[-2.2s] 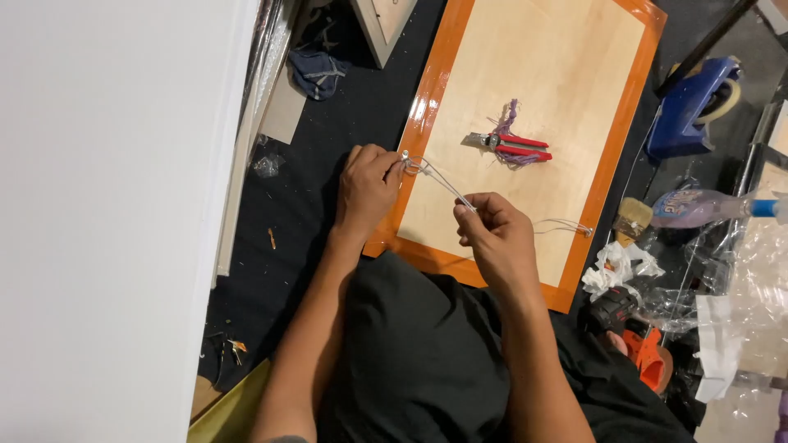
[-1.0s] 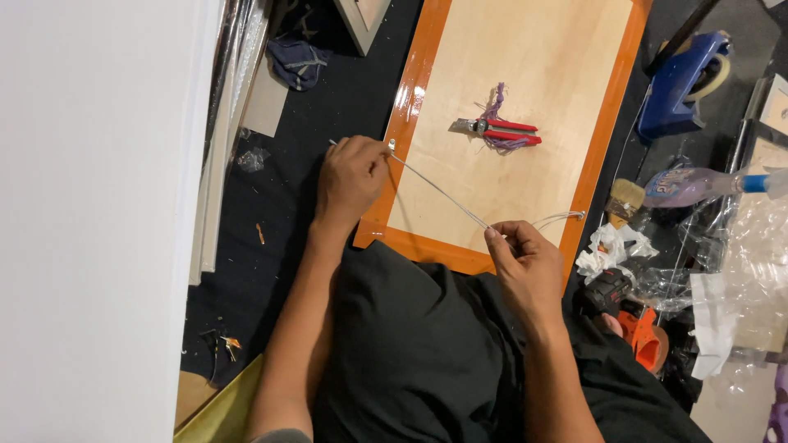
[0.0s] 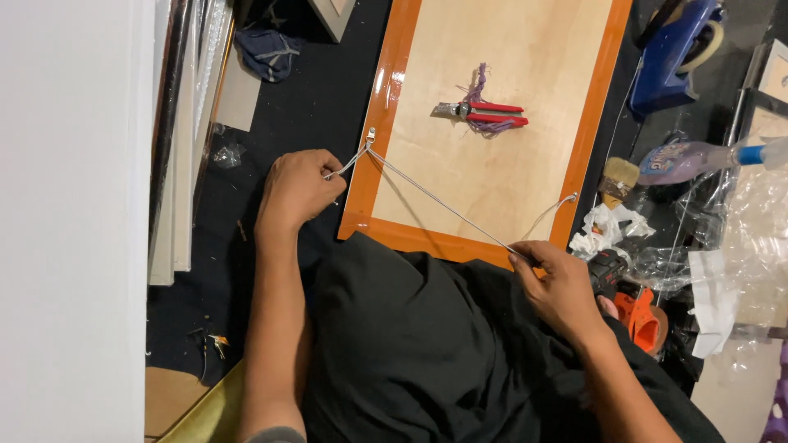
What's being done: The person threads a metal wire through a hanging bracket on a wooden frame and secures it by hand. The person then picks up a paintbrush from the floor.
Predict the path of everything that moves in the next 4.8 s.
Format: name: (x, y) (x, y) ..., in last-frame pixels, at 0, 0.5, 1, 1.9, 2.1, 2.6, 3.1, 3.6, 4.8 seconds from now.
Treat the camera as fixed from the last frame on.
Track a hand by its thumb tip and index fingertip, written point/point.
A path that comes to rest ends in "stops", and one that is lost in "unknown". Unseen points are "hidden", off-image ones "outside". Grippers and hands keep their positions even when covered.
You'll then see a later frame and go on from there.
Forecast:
silver-white hanging wire: (483, 231) (483, 240) (491, 230) (478, 233) (484, 226) (494, 228) (493, 223) (494, 220) (482, 216)
left hand: (336, 175)/(339, 171) (373, 145)/(380, 143) (371, 166)/(353, 153) (358, 152)/(358, 164) (346, 139)/(348, 145) (387, 157)/(360, 159) (382, 152)/(366, 133) (362, 147)/(336, 125) (354, 150)/(340, 152)
right hand: (513, 255)/(510, 248) (506, 264)/(503, 259) (521, 251)/(514, 249) (509, 253)/(500, 249) (519, 247)/(508, 244) stops

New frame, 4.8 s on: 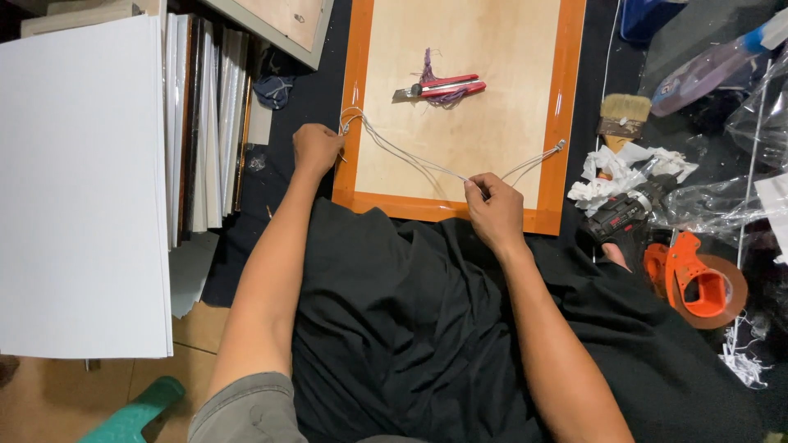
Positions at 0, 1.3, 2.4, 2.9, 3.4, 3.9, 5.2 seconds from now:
silver-white hanging wire: (453, 174) (411, 204) (412, 204) (419, 180) (423, 184) (421, 186) (423, 191)
left hand: (344, 141)/(336, 145) (299, 166)/(304, 168) (388, 192)/(393, 192) (436, 192)/(436, 188) (438, 189)/(440, 192) (436, 191)/(442, 195) (441, 202)/(448, 205)
right hand: (470, 184)/(467, 187) (440, 235)/(436, 204) (437, 217)/(440, 210) (456, 229)/(450, 217) (443, 223)/(453, 204) (440, 210)/(449, 216) (443, 201)/(443, 196)

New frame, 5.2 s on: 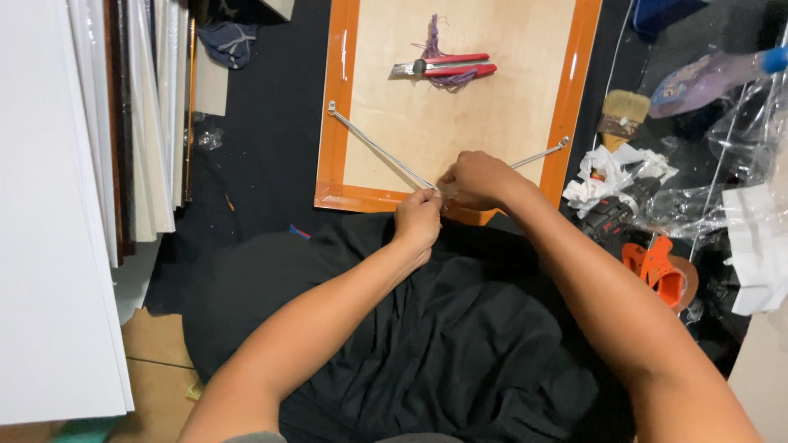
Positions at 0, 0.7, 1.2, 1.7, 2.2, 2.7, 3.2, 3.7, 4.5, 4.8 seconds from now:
silver-white hanging wire: (420, 181) (426, 177) (407, 175) (481, 175) (475, 178) (482, 171) (442, 183) (440, 182) (452, 171) (460, 162)
left hand: (439, 193)/(444, 196) (450, 195)/(454, 194) (443, 197)/(432, 190) (335, 123)/(344, 116) (363, 120)/(354, 115) (361, 123)/(359, 129) (356, 117)/(360, 118) (350, 119)/(352, 120) (353, 117)/(348, 110) (355, 120)/(353, 120)
right hand: (446, 197)/(442, 188) (383, 139)/(384, 138) (372, 136)/(376, 136) (374, 136)/(376, 133) (379, 137)/(382, 140) (376, 141)/(382, 136) (361, 120)/(368, 116) (361, 122)/(363, 121) (364, 120)/(368, 118) (352, 121)/(356, 125)

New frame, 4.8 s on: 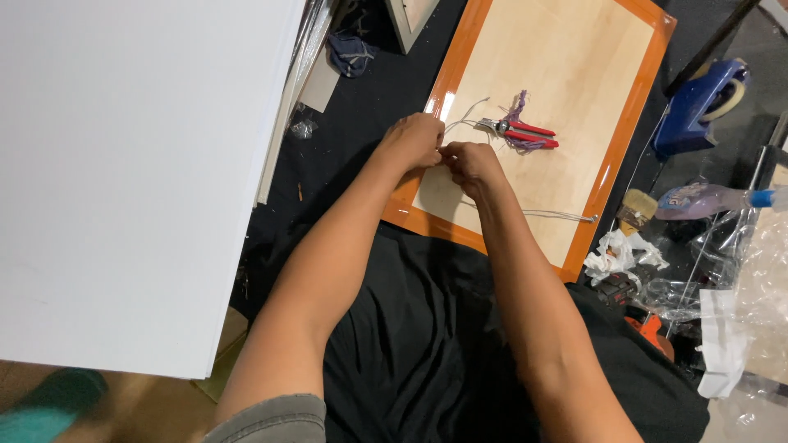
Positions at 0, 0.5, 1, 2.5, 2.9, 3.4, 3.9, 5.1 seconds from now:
silver-white hanging wire: (529, 212) (533, 209) (513, 205) (508, 207) (509, 209) (507, 205) (512, 205) (526, 204)
left hand: (439, 152)/(438, 151) (435, 155)/(428, 145) (442, 151)/(430, 158) (447, 139)/(442, 143) (451, 140)/(449, 143) (432, 144)/(429, 135) (434, 143)/(435, 141) (435, 152)/(430, 146)

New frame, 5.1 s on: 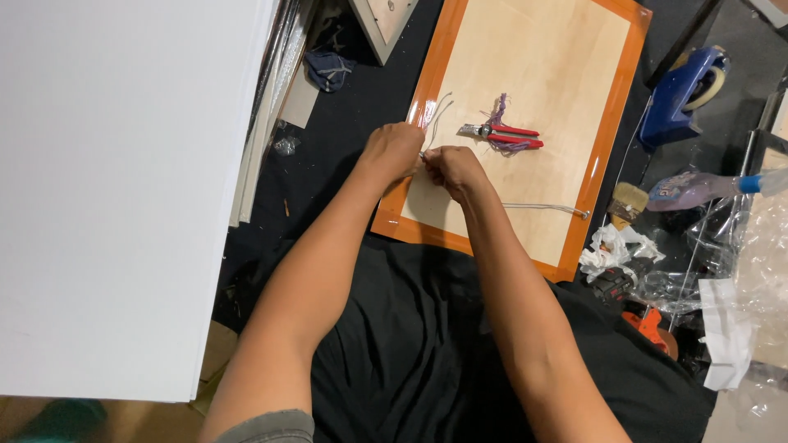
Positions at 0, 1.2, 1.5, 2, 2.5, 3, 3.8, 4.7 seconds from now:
silver-white hanging wire: (512, 206) (499, 202) (498, 202) (497, 203) (496, 202) (497, 204) (499, 203) (515, 205)
left hand: (418, 160)/(412, 155) (431, 142)/(433, 153) (433, 142)/(434, 153) (431, 140)/(434, 152) (402, 93)/(394, 77) (419, 160)/(418, 148) (412, 154)/(417, 156) (420, 170)/(410, 164)
right hand: (427, 154)/(424, 161) (424, 168)/(419, 164) (420, 170)/(416, 168) (416, 164)/(414, 159) (425, 160)/(421, 159) (426, 159)/(442, 156) (419, 166)/(418, 169) (428, 163)/(423, 165)

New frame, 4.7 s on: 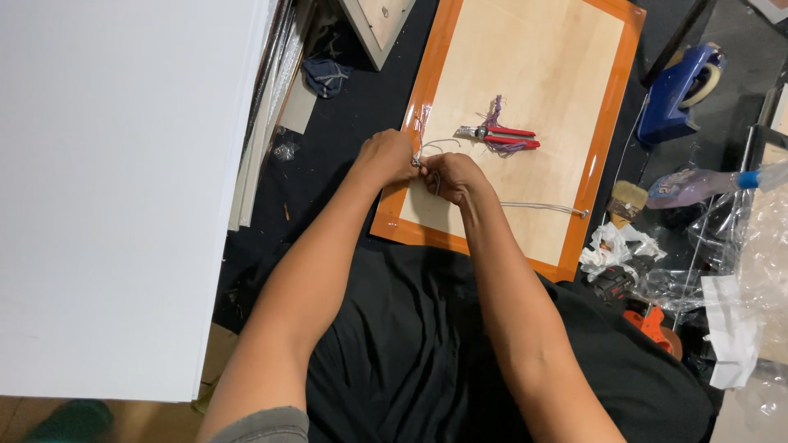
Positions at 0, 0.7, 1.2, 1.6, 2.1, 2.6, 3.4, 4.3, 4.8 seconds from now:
silver-white hanging wire: (511, 204) (506, 205) (495, 206) (494, 205) (494, 204) (494, 205) (509, 204) (496, 203) (494, 203)
left hand: (417, 172)/(406, 166) (404, 165)/(405, 174) (420, 154)/(414, 163) (419, 153)/(416, 163) (405, 154)/(412, 151) (411, 161)/(412, 158) (413, 169)/(410, 164) (415, 148)/(417, 160) (404, 155)/(409, 143)
right hand: (424, 165)/(419, 167) (414, 164)/(411, 164) (414, 161)/(415, 160) (418, 163)/(414, 163) (420, 164)/(415, 166) (423, 165)/(424, 162) (423, 163)/(419, 167) (410, 158)/(412, 161) (418, 159)/(417, 166)

